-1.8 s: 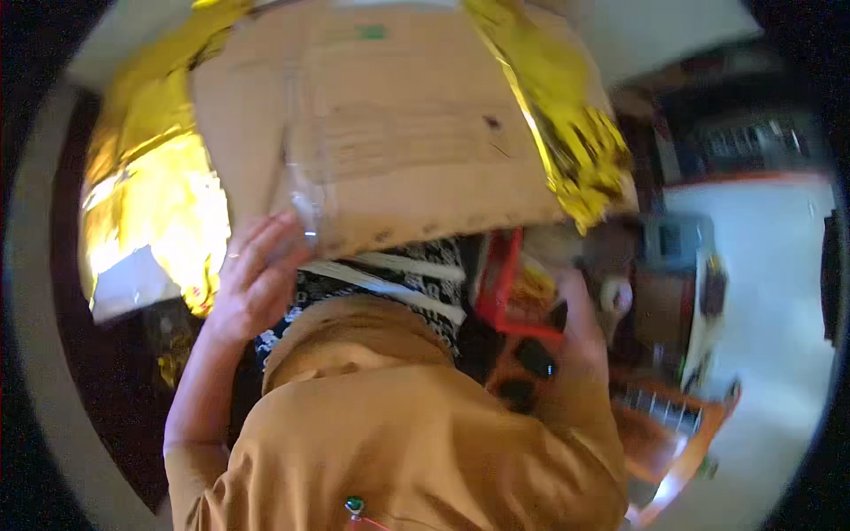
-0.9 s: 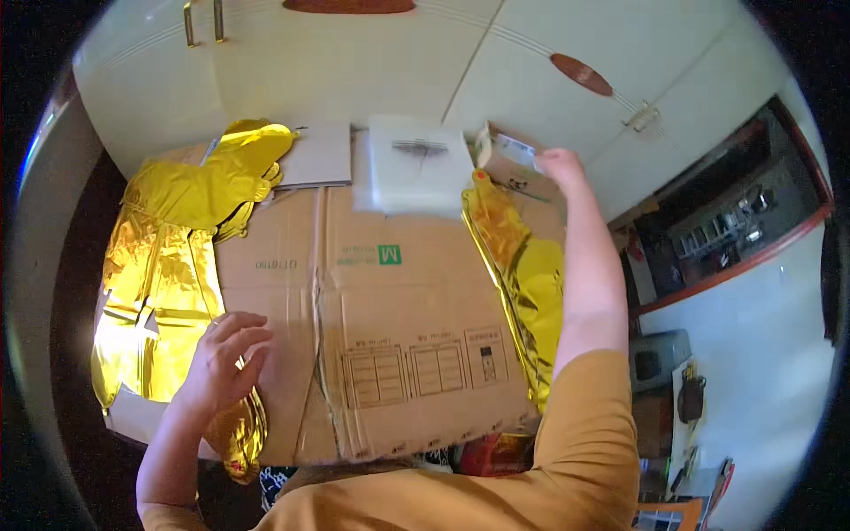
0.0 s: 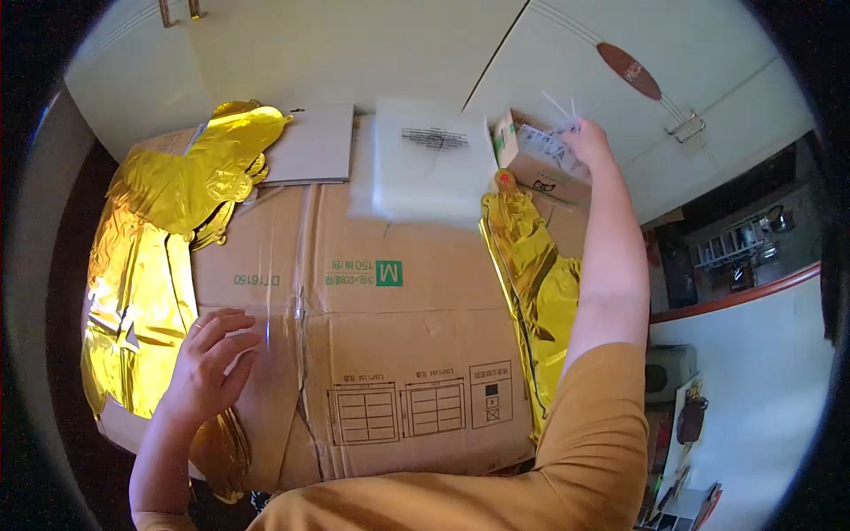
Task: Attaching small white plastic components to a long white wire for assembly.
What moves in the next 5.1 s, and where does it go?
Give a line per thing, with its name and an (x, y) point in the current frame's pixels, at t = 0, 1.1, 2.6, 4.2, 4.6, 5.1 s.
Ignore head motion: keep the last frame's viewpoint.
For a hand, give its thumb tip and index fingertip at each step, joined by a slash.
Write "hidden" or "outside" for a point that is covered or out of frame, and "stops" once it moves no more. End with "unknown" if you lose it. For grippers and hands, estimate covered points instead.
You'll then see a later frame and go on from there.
bunch of short white plastic straws: (558, 133) (263, 233) (251, 256) hidden hidden hidden
left hand: (249, 354)/(255, 340) (252, 250)/(238, 215) (242, 247)/(243, 219) (318, 479)/(310, 467) (307, 467)/(304, 465) (303, 477)/(303, 472)
right hand: (564, 134)/(568, 128) (254, 214)/(267, 201) (319, 314)/(315, 304) (367, 479)/(365, 470) (350, 469)/(353, 461) (325, 475)/(329, 470)

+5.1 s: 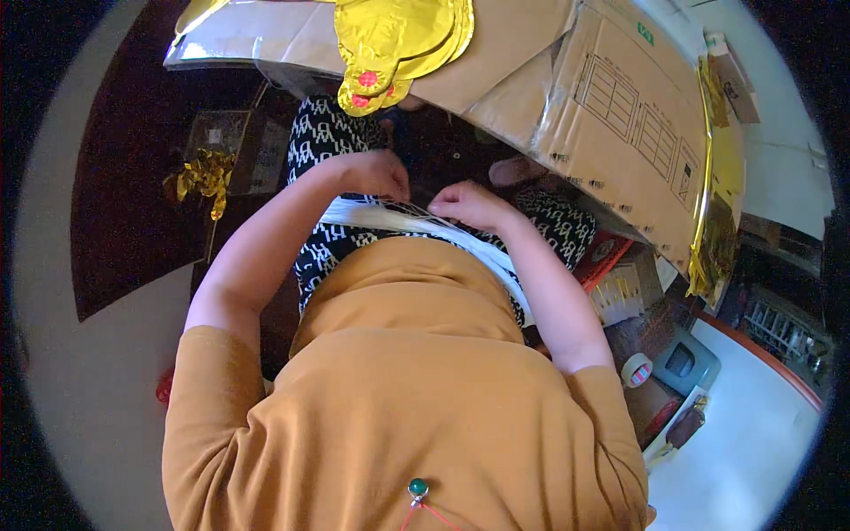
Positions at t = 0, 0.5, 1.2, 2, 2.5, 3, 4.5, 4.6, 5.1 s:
thin white ribbon strand: (417, 211) (415, 201) (421, 196) (453, 180) (546, 138) (581, 226) (589, 148) (604, 154) (616, 183)
left hand: (404, 201)/(401, 200) (403, 198)/(398, 195) (407, 185)/(401, 184) (524, 299)/(549, 279) (520, 209)/(545, 228) (506, 244)/(540, 235) (554, 117)/(559, 130) (572, 156)/(585, 174) (582, 148)/(598, 152)
right hand: (432, 211)/(432, 213) (424, 204)/(425, 207) (427, 201)/(426, 206) (611, 286)/(512, 218) (502, 249)/(502, 243) (613, 264)/(602, 273) (592, 182)/(584, 189) (601, 120)/(592, 137) (625, 108)/(624, 115)

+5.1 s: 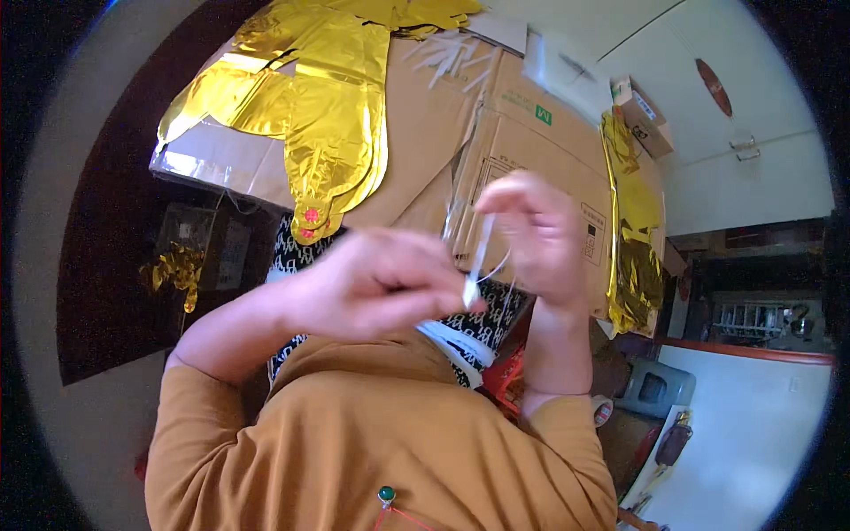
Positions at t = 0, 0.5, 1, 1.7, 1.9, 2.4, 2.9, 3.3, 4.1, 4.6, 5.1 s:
thin white ribbon strand: (470, 289) (408, 161) (400, 192) (470, 261) (454, 213) (451, 196) (466, 203) (462, 197) (492, 199) (487, 87) (492, 44)
left hand: (440, 275)/(453, 274) (399, 176)/(420, 175) (398, 204)/(409, 201) (444, 254)/(457, 252) (440, 234)/(451, 232) (441, 221)/(455, 219) (446, 221)/(465, 222) (448, 211)/(462, 215) (476, 208)/(481, 218) (427, 106)/(441, 108) (468, 54)/(444, 21)
right hand: (477, 233)/(480, 236) (449, 278)/(445, 295) (464, 291)/(463, 294) (486, 247)/(485, 257) (451, 284)/(454, 289) (455, 255)/(456, 259) (455, 246)/(454, 248) (464, 235)/(467, 233) (488, 231)/(494, 201) (487, 101)/(489, 108) (492, 47)/(493, 53)

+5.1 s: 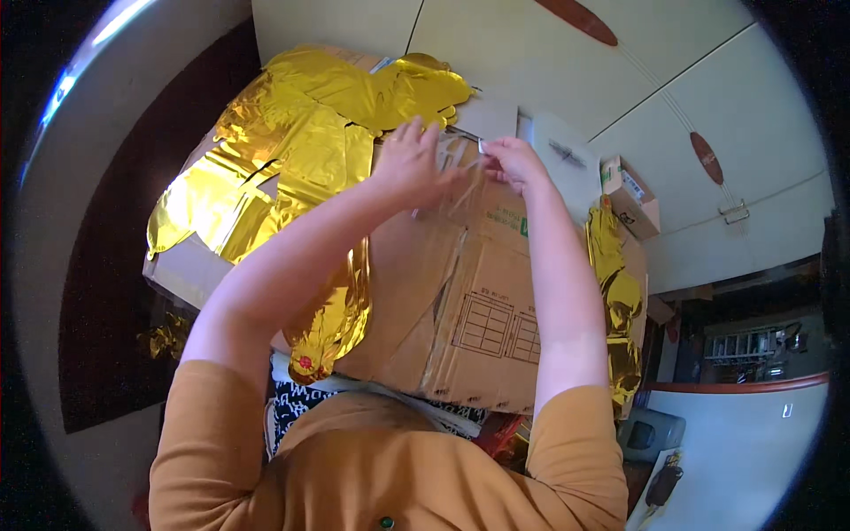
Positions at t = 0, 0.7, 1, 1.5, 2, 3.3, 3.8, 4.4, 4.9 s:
bunch of short white plastic straws: (449, 179) (471, 199) (466, 192) (466, 192) (488, 200) (476, 205) stops
thin white ribbon strand: (482, 146) (487, 131) (432, 151) stops
left hand: (456, 168)/(432, 124) (476, 180)/(467, 154) (425, 177)/(429, 162) (436, 182)/(444, 151) (472, 182)/(474, 155) (419, 111)/(427, 103) (424, 143)/(427, 130) (339, 444)/(348, 430) (352, 386)/(349, 377)
right hand: (481, 143)/(483, 149) (486, 132)/(489, 139) (434, 147)/(439, 156) (457, 130)/(463, 127) (509, 174)/(508, 159) (460, 140)/(445, 129) (455, 146)/(438, 136) (441, 434)/(446, 431) (388, 395)/(393, 394)

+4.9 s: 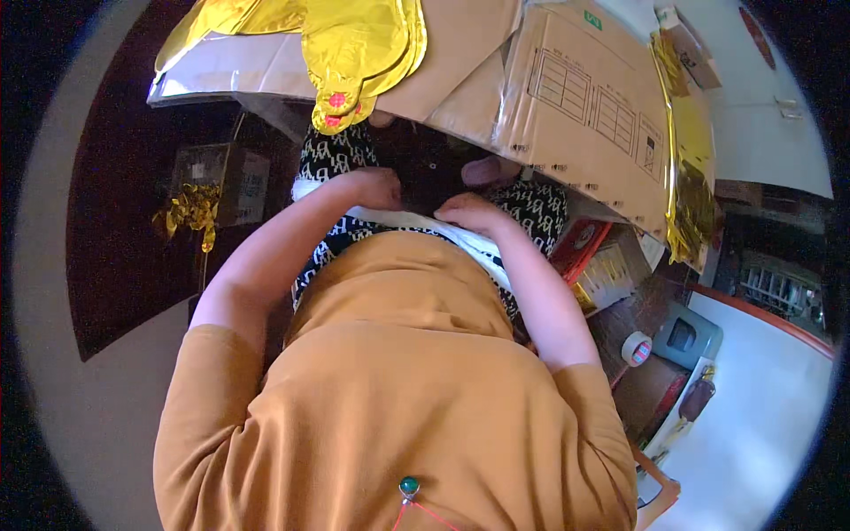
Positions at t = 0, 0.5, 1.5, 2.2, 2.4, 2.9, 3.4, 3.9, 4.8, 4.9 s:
thin white ribbon strand: hidden (406, 187) (402, 190) (474, 91) (471, 114) (509, 226) (499, 54) outside (580, 143) (518, 12)
left hand: (394, 207)/(390, 200) (396, 179)/(394, 177) (398, 179)/(397, 183) (416, 23)/(401, 4) (367, 104)/(346, 112) (469, 213)/(485, 208) (460, 73)/(467, 66) (490, 31)/(492, 40) (561, 145)/(568, 150) (512, 35)/(512, 36)
right hand: (437, 218)/(442, 220) (422, 197)/(420, 194) (412, 192)/(413, 190) (480, 57)/(409, 24) (561, 131)/(536, 153) (574, 98)/(559, 119) (541, 129)/(521, 127) (526, 112)/(525, 124) (551, 105)/(545, 86) (562, 115)/(542, 123)

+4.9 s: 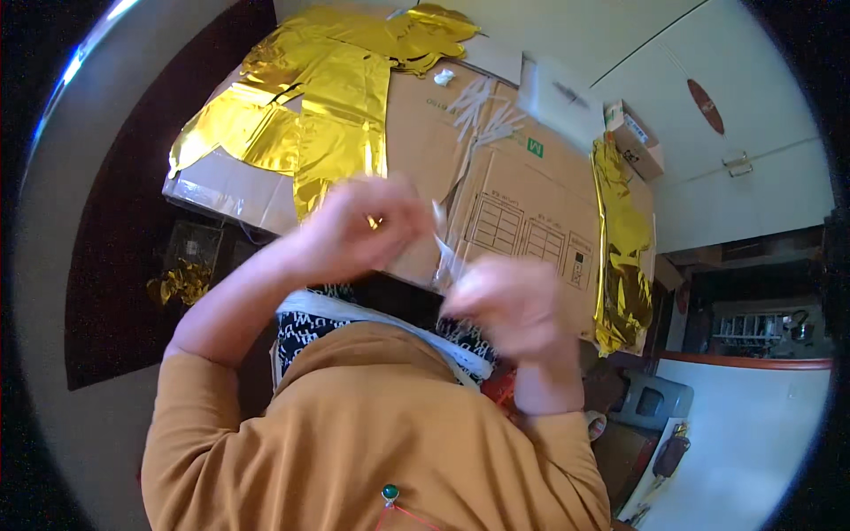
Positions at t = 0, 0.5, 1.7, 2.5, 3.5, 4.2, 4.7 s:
thin white ribbon strand: (440, 223) (446, 229) (471, 286) (461, 254) (438, 234) (438, 258) (427, 255)
left hand: (433, 244)/(435, 239) (440, 260)/(445, 263) (439, 276)/(444, 272) (436, 247)/(450, 248) (428, 250)/(439, 247) (427, 261)/(434, 263) (424, 238)/(432, 256)
right hand: (455, 305)/(448, 304) (470, 274)/(471, 277) (486, 220)/(478, 229) (460, 226)/(460, 226) (448, 237)/(462, 236) (453, 268)/(455, 248) (437, 268)/(448, 249)

